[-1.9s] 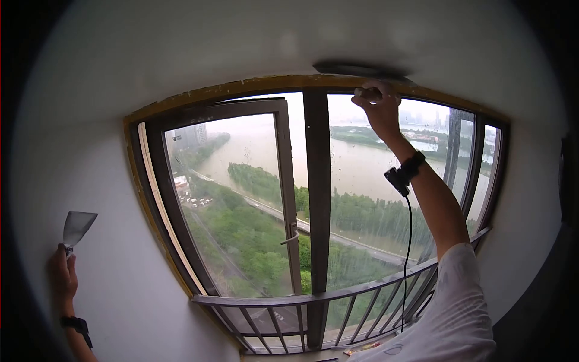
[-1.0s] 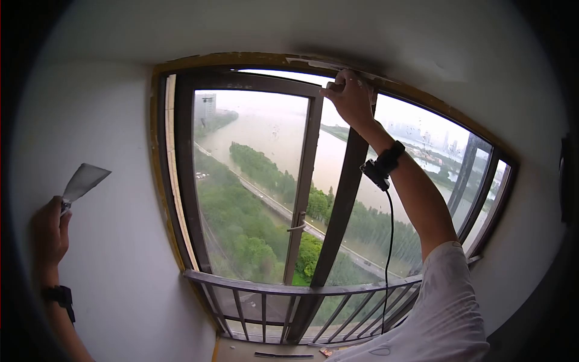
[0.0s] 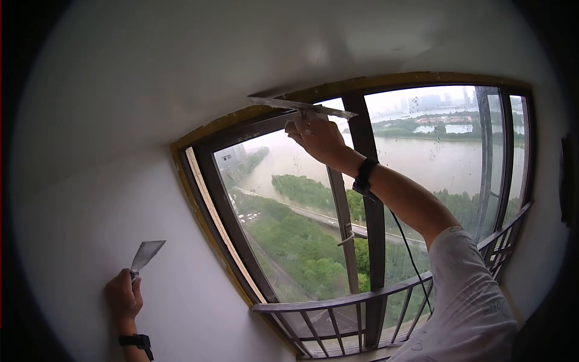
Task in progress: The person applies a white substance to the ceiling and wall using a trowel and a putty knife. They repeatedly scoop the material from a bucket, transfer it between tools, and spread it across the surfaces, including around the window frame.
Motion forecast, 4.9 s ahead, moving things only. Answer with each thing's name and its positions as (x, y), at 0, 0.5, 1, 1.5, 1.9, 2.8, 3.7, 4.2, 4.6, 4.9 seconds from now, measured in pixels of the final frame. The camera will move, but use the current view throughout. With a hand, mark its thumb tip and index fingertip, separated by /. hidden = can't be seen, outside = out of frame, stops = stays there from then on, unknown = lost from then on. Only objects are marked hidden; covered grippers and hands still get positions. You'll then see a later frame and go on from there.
rectangular plastering trowel: (304, 109) (333, 101) (440, 87) (366, 80) (353, 92) (428, 19) (258, 105) hidden hidden (445, 92)
right hand: (291, 136)/(298, 124) (325, 125)/(328, 120) (426, 106)/(433, 98) (357, 104)/(360, 89) (346, 122)/(351, 107) (390, 87)/(411, 54) (253, 131)/(257, 123) (407, 32)/outside unknown

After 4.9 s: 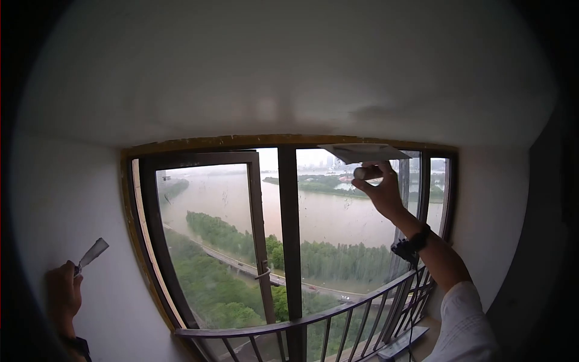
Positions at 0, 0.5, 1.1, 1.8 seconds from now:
rectangular plastering trowel: (365, 155) (310, 140) (254, 270) (239, 298)
putty knife with black handle: (91, 253) (89, 254) (216, 331) outside
left hand: (78, 278)/(71, 277) (81, 279)/(74, 277) (207, 343)/(213, 345) outside
right hand: (354, 183)/(365, 166) (301, 155)/(306, 146) (285, 284)/(287, 278) (252, 272)/(244, 292)

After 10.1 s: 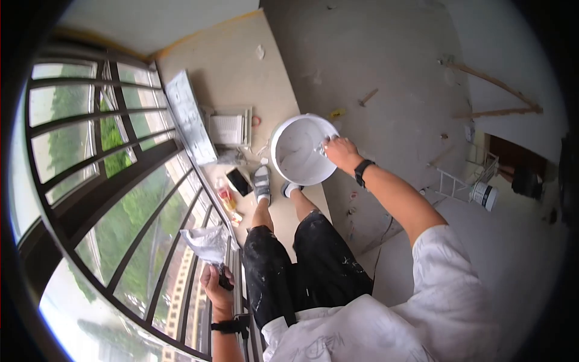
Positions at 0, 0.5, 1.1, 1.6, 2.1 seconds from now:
rectangular plastering trowel: (324, 148) (327, 175) (294, 164) (347, 169) (459, 316)
putty knife with black handle: (211, 247) (239, 247) (240, 222) (304, 217) (438, 251)
white plaster bucket with green side: (305, 149) (308, 152) (310, 150) (320, 151) (320, 151)
left hand: (211, 267)/(223, 270) (240, 259)/(252, 263) (240, 236)/(249, 243) (283, 229)/(278, 246) (416, 263)/(400, 273)
right hand: (330, 149)/(330, 143) (321, 158)/(322, 160) (301, 167)/(304, 171) (360, 189)/(361, 182) (470, 306)/(480, 307)

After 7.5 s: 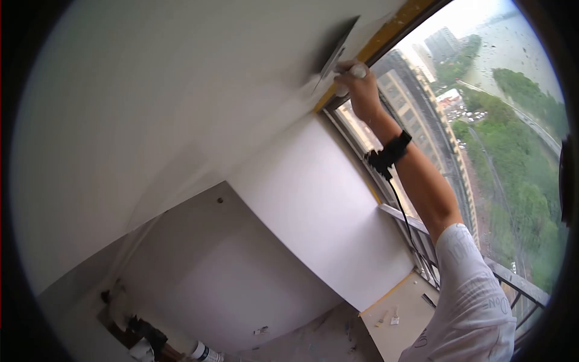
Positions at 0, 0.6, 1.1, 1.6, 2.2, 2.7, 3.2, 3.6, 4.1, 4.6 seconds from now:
rectangular plastering trowel: hidden (151, 216) (145, 234) (127, 209) (185, 197) (138, 229) (85, 270) (53, 261) (112, 222) (211, 223)
putty knife with black handle: hidden (129, 333) hidden hidden outside outside hidden hidden outside outside

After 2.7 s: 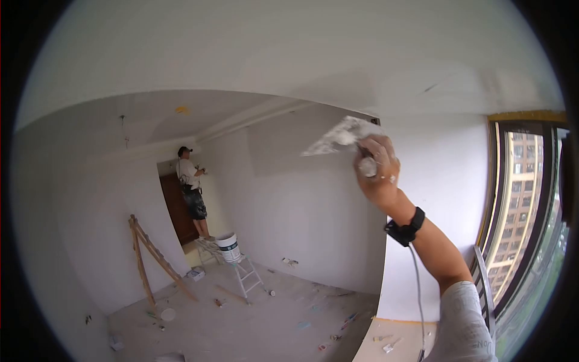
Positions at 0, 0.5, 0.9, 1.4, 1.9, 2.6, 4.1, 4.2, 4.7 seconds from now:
rectangular plastering trowel: (302, 110) (188, 120) (134, 38) (318, 72) (366, 154) outside outside outside outside
putty knife with black handle: (174, 352) (154, 360) outside outside outside outside outside outside outside

